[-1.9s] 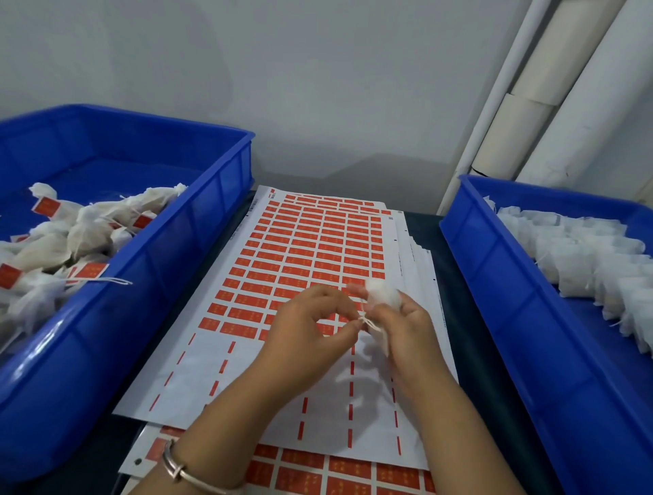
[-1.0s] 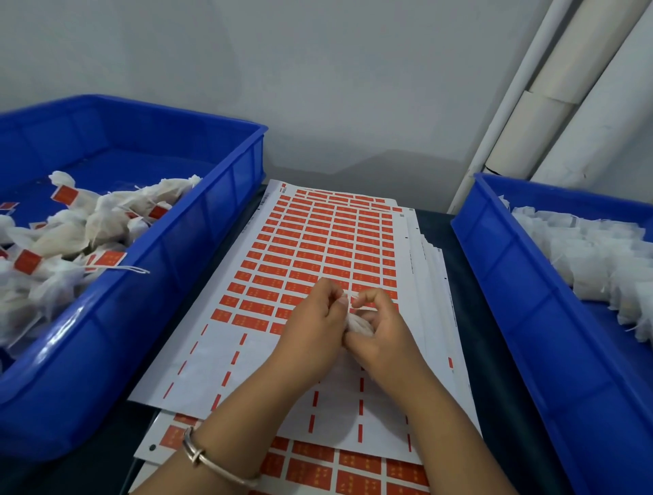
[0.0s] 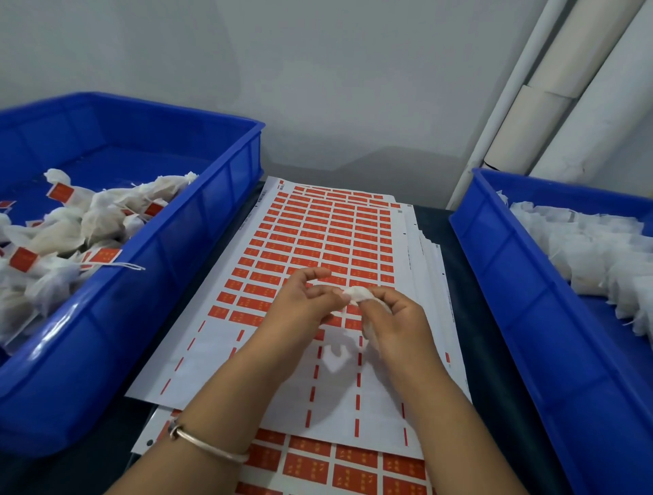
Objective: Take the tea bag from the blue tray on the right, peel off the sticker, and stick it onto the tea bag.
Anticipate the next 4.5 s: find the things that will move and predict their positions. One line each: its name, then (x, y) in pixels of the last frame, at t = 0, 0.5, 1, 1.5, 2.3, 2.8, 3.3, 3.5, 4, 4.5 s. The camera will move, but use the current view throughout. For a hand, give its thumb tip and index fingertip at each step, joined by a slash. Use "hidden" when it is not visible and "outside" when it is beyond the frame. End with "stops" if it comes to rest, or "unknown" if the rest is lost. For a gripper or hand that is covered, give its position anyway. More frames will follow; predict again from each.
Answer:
white tea bag with string: (365, 299) (377, 326) (379, 325) (366, 372) (453, 383) (449, 392) hidden hidden hidden hidden
sheet of red stickers: (310, 289) (310, 289) (310, 289) (310, 289) (313, 287) (315, 289) (313, 290) (347, 270) (358, 273) (361, 274)
left hand: (351, 290)/(335, 271) (364, 309)/(377, 285) (346, 289)/(343, 288) (326, 270)/(328, 266) (392, 355)/(364, 295) (393, 326)/(381, 296) (387, 324)/(373, 294) (388, 329)/(369, 289) (387, 327)/(383, 296) (373, 318)/(373, 303)
right hand: (354, 289)/(347, 291) (356, 294)/(338, 287) (358, 291)/(351, 287) (340, 326)/(328, 333) (398, 319)/(413, 313) (399, 326)/(390, 312) (375, 346)/(376, 320) (407, 340)/(389, 312) (390, 325)/(385, 299) (388, 320)/(387, 296)

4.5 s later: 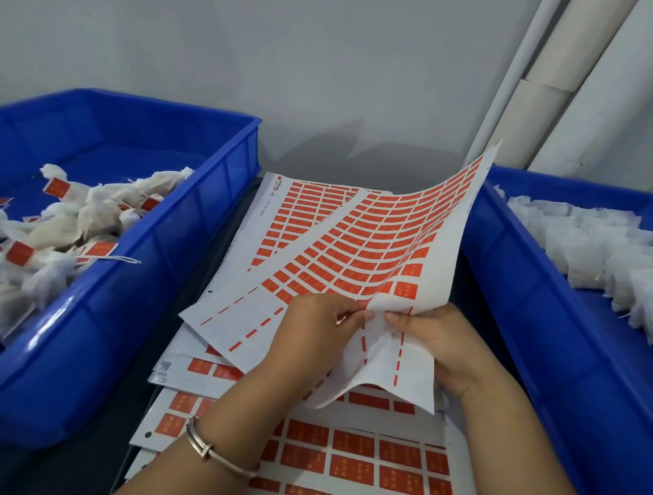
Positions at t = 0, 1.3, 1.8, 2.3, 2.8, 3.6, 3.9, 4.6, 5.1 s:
white tea bag with string: hidden hidden hidden hidden hidden hidden hidden (475, 329) (378, 347)
sheet of red stickers: (357, 267) (355, 271) (351, 273) (356, 273) (353, 270) (359, 271) (359, 270) (312, 282) (312, 282)
red sticker label: hidden hidden hidden hidden hidden (364, 311) (352, 302) (309, 268) (323, 270)
left hand: (369, 310)/(369, 296) (367, 307)/(373, 302) (369, 319)/(371, 307) (366, 309)/(370, 316) (386, 325)/(378, 302) (369, 311)/(375, 304) (340, 288)/(344, 291) (291, 261)/(302, 265) (303, 264)/(315, 270)
right hand: (384, 312)/(383, 289) (390, 314)/(388, 287) (389, 318)/(383, 292) (389, 319)/(387, 286) (386, 322)/(388, 286) (382, 315)/(396, 287) (383, 316)/(392, 285) (471, 258)/(444, 249) (377, 279)/(369, 269)

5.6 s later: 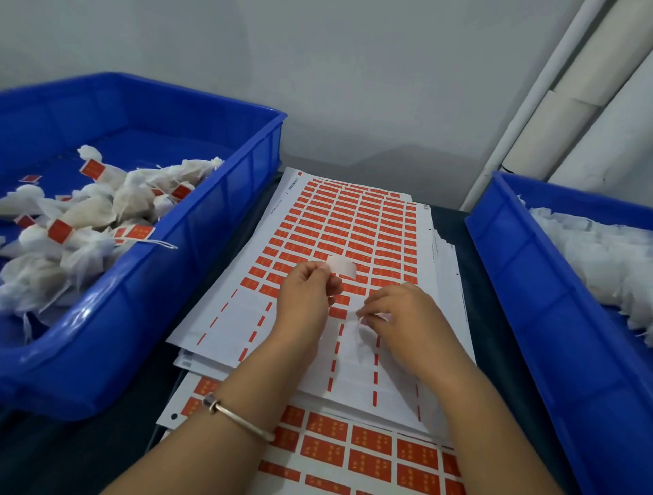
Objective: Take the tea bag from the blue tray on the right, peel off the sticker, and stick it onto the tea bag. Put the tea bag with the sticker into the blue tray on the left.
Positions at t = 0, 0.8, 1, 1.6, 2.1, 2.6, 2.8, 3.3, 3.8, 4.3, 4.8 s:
white tea bag with string: (393, 351) (376, 355) (373, 350) (371, 335) (389, 341) (388, 347) (389, 350) (386, 353) (373, 348) (362, 325) (86, 171)
red sticker label: (341, 266) (399, 295) (397, 296) (399, 294) (413, 302) (409, 305) (406, 309) (406, 310) (391, 301) (377, 272) (91, 80)
left hand: (323, 259)/(332, 266) (381, 282)/(397, 294) (377, 281)/(392, 292) (381, 275)/(390, 287) (398, 297)/(413, 295) (402, 299)/(399, 292) (407, 312)/(403, 302) (403, 313)/(407, 313) (392, 305)/(388, 303) (375, 259)/(367, 265) (103, 75)/(69, 93)
right hand: (357, 307)/(352, 298) (407, 273)/(409, 270) (408, 276)/(409, 271) (410, 276)/(407, 272) (415, 274)/(417, 273) (410, 277)/(406, 273) (413, 279)/(406, 274) (412, 282)/(400, 287) (392, 297)/(395, 280) (381, 262)/(406, 226) (322, 304)/(328, 283)

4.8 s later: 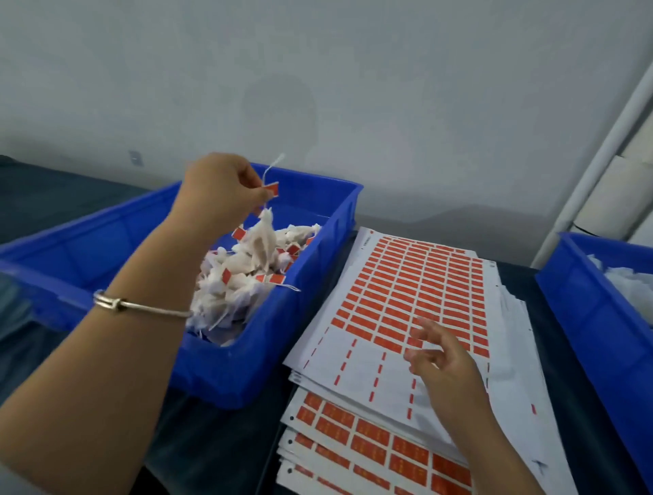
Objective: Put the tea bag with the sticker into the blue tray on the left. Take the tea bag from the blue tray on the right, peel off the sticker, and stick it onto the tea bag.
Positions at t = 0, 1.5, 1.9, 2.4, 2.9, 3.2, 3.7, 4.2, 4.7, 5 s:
white tea bag with string: hidden outside outside (438, 317) (437, 355) (445, 375) (450, 409) (437, 358) (439, 370) (453, 365)
left hand: (277, 186)/(261, 198) (508, 401)/(463, 350) (499, 407)/(465, 352) (440, 304)/(416, 282) (428, 322)/(435, 323) (464, 338)/(463, 344) (471, 371)/(474, 379) (443, 327)/(446, 322) (397, 301)/(405, 302) (393, 306)/(396, 305)
right hand: (404, 341)/(410, 325) outside outside (447, 301)/(443, 298) (468, 323)/(452, 318) (468, 331)/(447, 323) (494, 332)/(480, 327) (407, 362)/(418, 342) (414, 362)/(423, 356) (448, 336)/(435, 356)

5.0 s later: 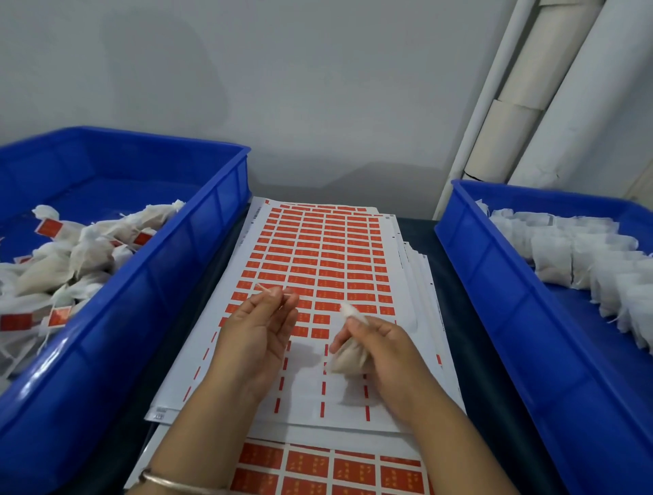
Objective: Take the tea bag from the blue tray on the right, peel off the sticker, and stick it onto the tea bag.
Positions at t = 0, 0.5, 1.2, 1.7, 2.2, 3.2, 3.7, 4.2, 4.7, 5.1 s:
white tea bag with string: (351, 347) (370, 326) (349, 341) (342, 342) (344, 351) (361, 361) (345, 402) (382, 374) (385, 375) (426, 369)
left hand: (280, 291)/(285, 288) (355, 329)/(361, 333) (335, 314)/(345, 323) (325, 313)/(339, 323) (321, 320)/(320, 315) (290, 278)/(293, 290) (323, 298)/(323, 307) (332, 345)/(300, 296) (330, 343)/(303, 301) (333, 338)/(306, 298)
right hand: (342, 317)/(329, 343) (352, 318)/(345, 301) (329, 347)/(342, 321) (331, 337)/(331, 319) (332, 331)/(315, 331) (340, 363)/(320, 332) (338, 334)/(319, 341) (336, 327)/(334, 316) (333, 332)/(338, 304) (397, 306)/(415, 298)

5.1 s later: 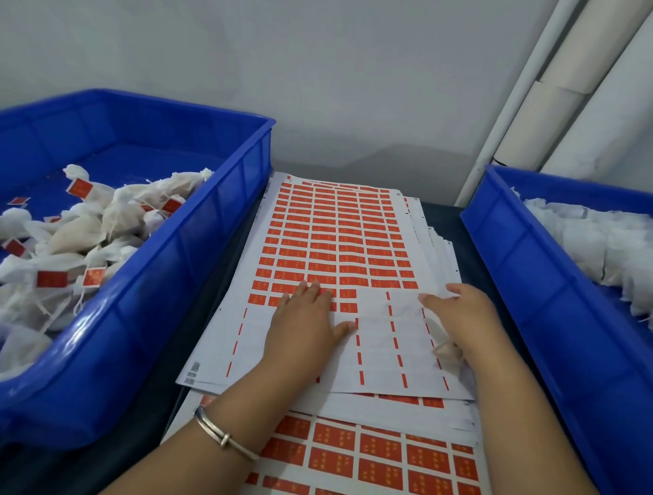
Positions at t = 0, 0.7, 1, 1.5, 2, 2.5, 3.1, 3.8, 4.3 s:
white tea bag with string: (449, 355) (407, 353) (410, 346) (408, 351) (400, 351) (403, 352) (414, 339) (344, 329) (342, 348)
red sticker label: hidden hidden hidden hidden hidden (351, 302) (302, 276) (339, 271) (352, 298)
left hand: (357, 317)/(329, 276) (365, 322)/(337, 281) (356, 316)/(333, 285) (336, 306)/(334, 302) (352, 302)/(339, 294) (349, 292)/(347, 300) (287, 258)/(291, 264) (324, 263)/(341, 268) (335, 278)/(348, 281)
right hand: (423, 290)/(440, 284) (351, 321)/(356, 277) (351, 319)/(352, 286) (358, 310)/(356, 293) (358, 304)/(358, 298) (358, 308)/(355, 299) (385, 278)/(376, 271) (351, 289)/(326, 252) (365, 269)/(360, 233)

